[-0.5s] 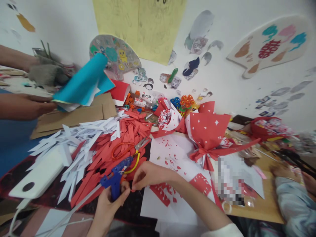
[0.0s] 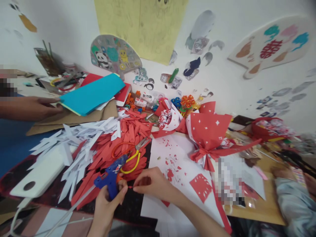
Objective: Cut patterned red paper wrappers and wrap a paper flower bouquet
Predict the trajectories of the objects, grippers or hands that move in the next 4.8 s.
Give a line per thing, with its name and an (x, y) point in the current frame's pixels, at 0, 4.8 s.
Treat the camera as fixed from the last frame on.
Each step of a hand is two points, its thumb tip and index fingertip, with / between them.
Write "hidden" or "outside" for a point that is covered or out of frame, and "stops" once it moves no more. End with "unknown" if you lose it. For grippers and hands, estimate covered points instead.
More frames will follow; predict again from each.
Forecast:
right hand: (133, 191)/(134, 188) (229, 120)/(226, 121)

